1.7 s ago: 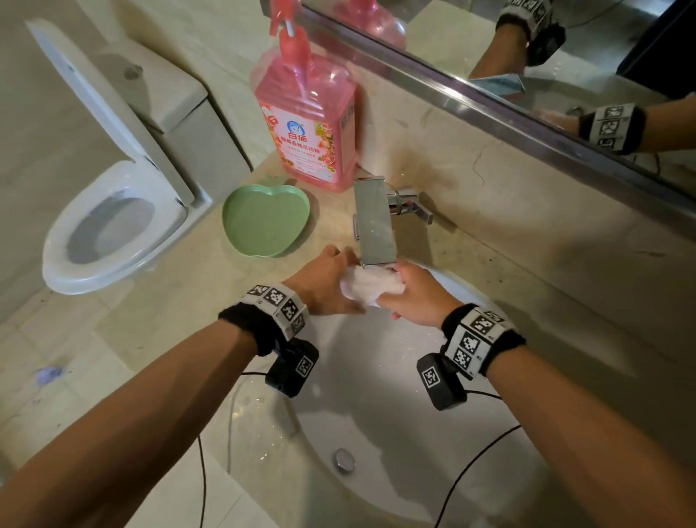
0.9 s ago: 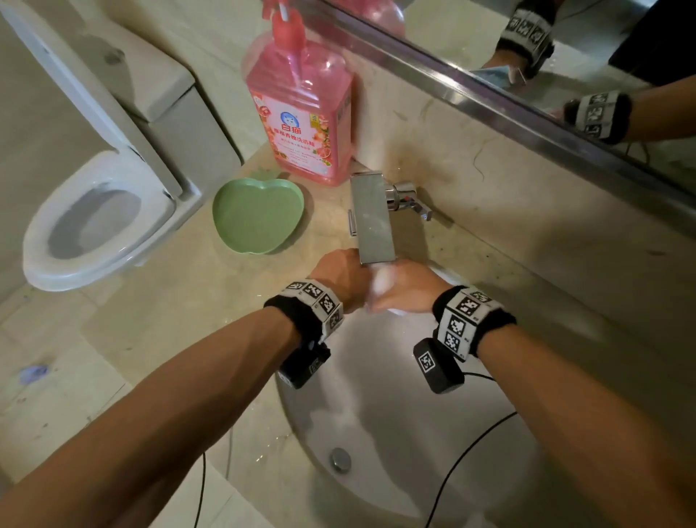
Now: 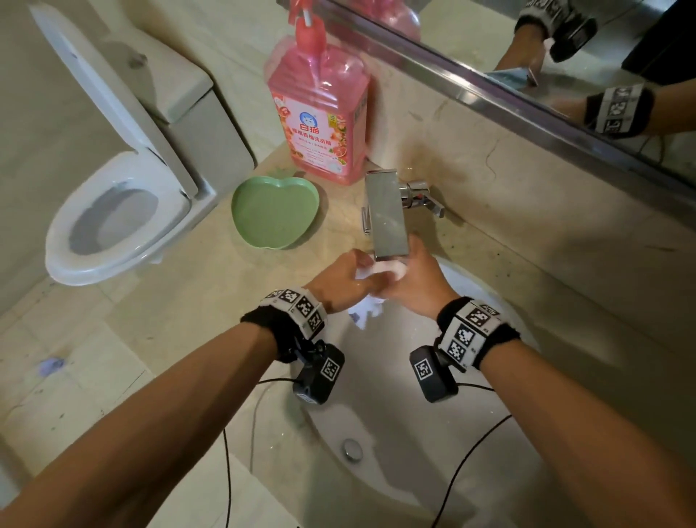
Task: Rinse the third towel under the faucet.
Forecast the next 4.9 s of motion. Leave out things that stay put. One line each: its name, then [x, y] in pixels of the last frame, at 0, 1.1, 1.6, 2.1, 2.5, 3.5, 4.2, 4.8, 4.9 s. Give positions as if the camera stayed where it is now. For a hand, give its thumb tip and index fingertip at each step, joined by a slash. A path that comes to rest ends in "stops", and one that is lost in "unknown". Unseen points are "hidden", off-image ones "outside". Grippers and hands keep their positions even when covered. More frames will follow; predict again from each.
small white towel: [374, 285] [390, 295] [367, 286] [383, 291] [378, 293] [375, 289] [385, 292] [388, 286] [382, 287]
left hand: [391, 274]/[376, 264] [377, 261]/[390, 267] [342, 250]/[349, 264] [374, 249]/[375, 268] [371, 262]/[367, 267] [362, 251]/[351, 265] [335, 286]/[354, 282] [372, 286]/[367, 271] [371, 286]/[365, 268]
right hand: [366, 290]/[384, 250] [397, 262]/[387, 249] [390, 277]/[386, 276] [403, 266]/[404, 265] [394, 267]/[382, 254] [383, 285]/[378, 268] [434, 277]/[408, 277] [393, 295]/[404, 264] [383, 304]/[385, 270]

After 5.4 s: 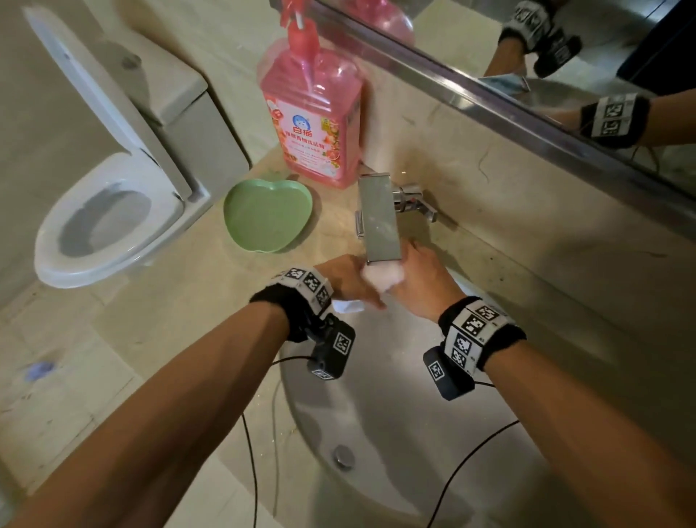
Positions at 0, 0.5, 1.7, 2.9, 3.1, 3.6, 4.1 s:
small white towel: [380, 278] [373, 276] [386, 333] [402, 342] [394, 347] [383, 356] [407, 339]
left hand: [385, 305]/[379, 275] [370, 299]/[359, 260] [354, 328]/[365, 315] [362, 320]/[384, 305] [356, 336]/[384, 319] [360, 372]/[367, 358] [363, 358]/[395, 300]
right hand: [385, 290]/[389, 252] [375, 292]/[392, 241] [378, 366]/[390, 324] [376, 391]/[383, 359] [382, 389]/[390, 360] [399, 367]/[399, 347] [376, 364]/[388, 345]

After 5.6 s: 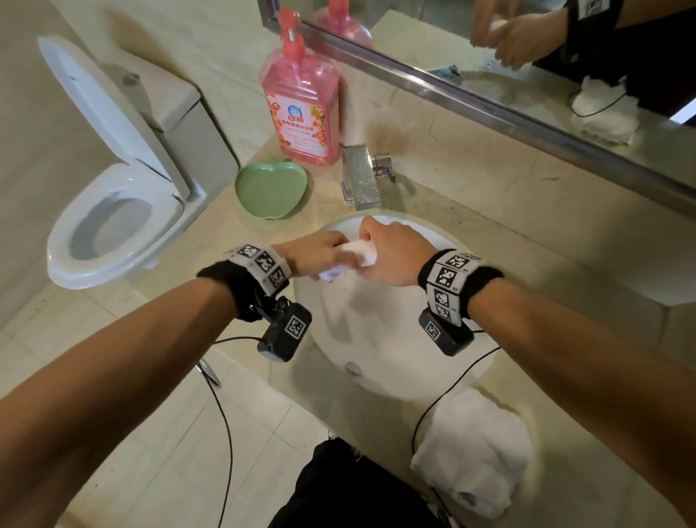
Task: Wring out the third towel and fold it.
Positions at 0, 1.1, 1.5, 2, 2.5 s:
small white towel: [355, 256] [355, 333] [364, 334] [363, 349] [415, 384]
left hand: [360, 260]/[353, 259] [347, 317]/[342, 310] [344, 326]/[350, 301] [335, 307]/[345, 315] [401, 351]/[403, 343]
right hand: [357, 271]/[365, 243] [364, 323]/[384, 333] [365, 338]/[394, 312] [384, 367]/[395, 332] [455, 399]/[460, 370]

